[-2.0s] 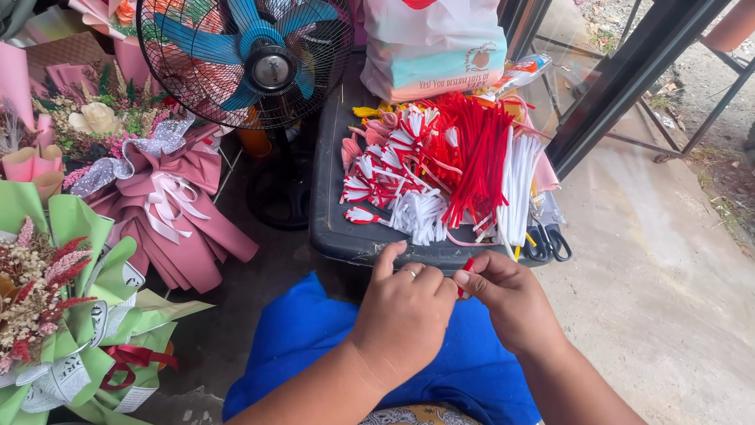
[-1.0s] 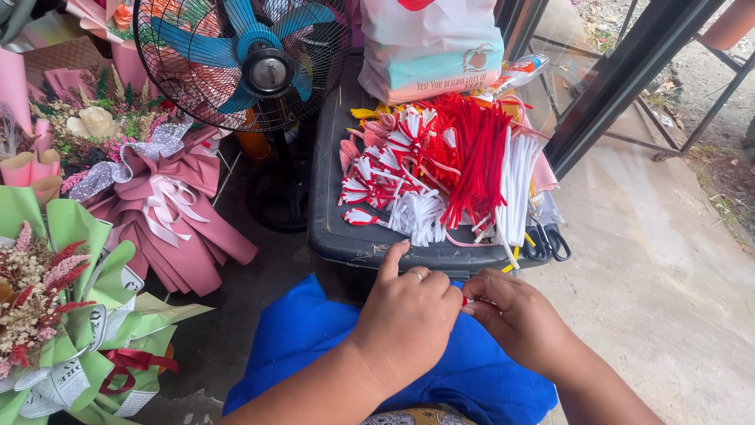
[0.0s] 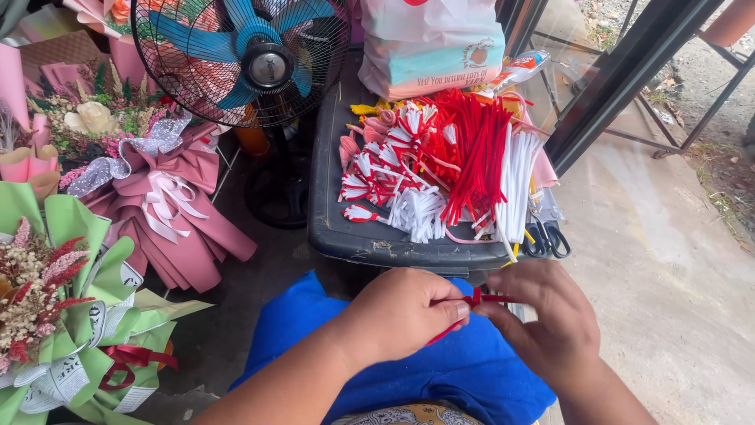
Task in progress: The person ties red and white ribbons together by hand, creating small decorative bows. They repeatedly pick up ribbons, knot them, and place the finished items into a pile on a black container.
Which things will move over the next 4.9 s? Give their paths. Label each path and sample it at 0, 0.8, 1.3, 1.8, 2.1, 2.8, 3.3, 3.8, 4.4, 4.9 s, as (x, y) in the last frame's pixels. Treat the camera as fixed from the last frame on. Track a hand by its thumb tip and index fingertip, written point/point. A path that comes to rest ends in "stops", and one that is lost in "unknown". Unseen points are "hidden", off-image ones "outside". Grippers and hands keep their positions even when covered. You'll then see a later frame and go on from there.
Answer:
red and white pipe cleaner petal: (455, 319) (433, 331) (459, 328) (448, 272) (430, 281) (460, 293) (467, 300) (443, 286) (364, 287) hidden
left hand: (468, 309)/(457, 326) (460, 308)/(455, 335) (445, 328)/(438, 336) (427, 300)/(428, 277) (433, 297)/(445, 297) (447, 309)/(444, 342) (454, 316)/(457, 344) (437, 304)/(447, 322) (368, 294)/(382, 292) (355, 315)/(364, 313)
right hand: (476, 310)/(489, 290) (467, 315)/(469, 298) (458, 335)/(460, 321) (465, 301)/(465, 300) (430, 326)/(440, 347) (465, 272)/(469, 301) (491, 262)/(455, 270) (501, 265)/(458, 256) (391, 331)/(385, 343) (434, 182)/(427, 188)

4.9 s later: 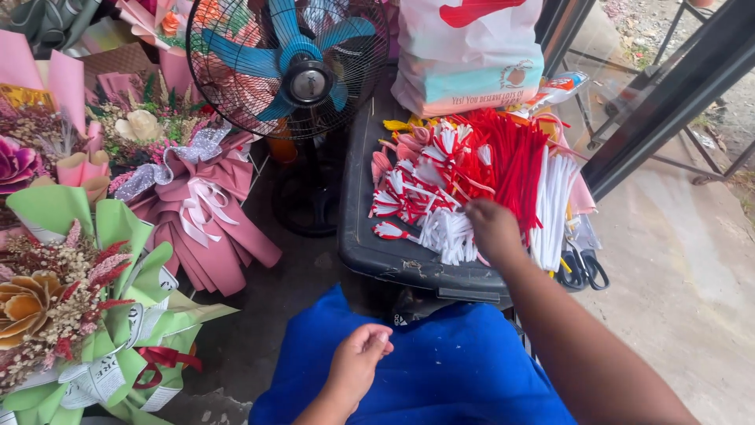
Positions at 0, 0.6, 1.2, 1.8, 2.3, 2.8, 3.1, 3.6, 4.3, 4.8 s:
long red pipe cleaner: hidden hidden (559, 208) (465, 352) (461, 268) (455, 298) (459, 311) (465, 288) (445, 321) (402, 313)
left hand: (383, 336)/(392, 335) (389, 339)/(398, 338) (392, 341)/(399, 341) (392, 337)/(394, 323) (419, 320)/(448, 337) (423, 340)/(451, 355) (425, 346)/(452, 363) (448, 366)/(451, 352) (457, 396)/(452, 385) (452, 374)/(452, 373)
right hand: (470, 207)/(462, 211) (516, 226)/(529, 207) (569, 265)/(570, 248) (565, 387)/(548, 376) (491, 355)/(484, 359) (448, 382)/(439, 388) (436, 399)/(424, 389) (452, 385)/(448, 400) (441, 406)/(450, 419) (459, 394)/(454, 395)

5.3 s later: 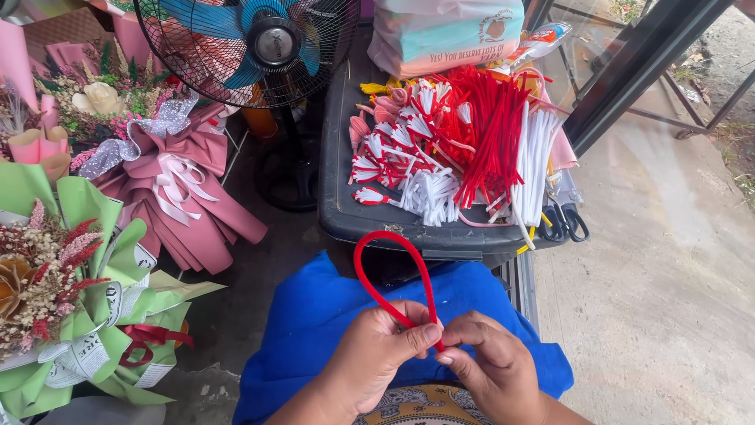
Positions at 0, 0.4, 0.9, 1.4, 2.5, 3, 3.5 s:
long red pipe cleaner: (392, 266) (401, 280) (391, 291) (390, 299) (385, 304) (396, 306) (436, 325)
left hand: (440, 330)/(438, 327) (443, 340)/(438, 340) (442, 363)/(450, 340) (420, 333)/(430, 338) (335, 250)/(359, 251) (385, 278)/(390, 276) (434, 314)/(427, 308)
right hand: (442, 354)/(439, 346) (440, 353)/(436, 349) (433, 357)/(420, 351) (432, 359)/(436, 368) (429, 352)/(434, 360) (430, 346)/(427, 323) (445, 307)/(443, 297)

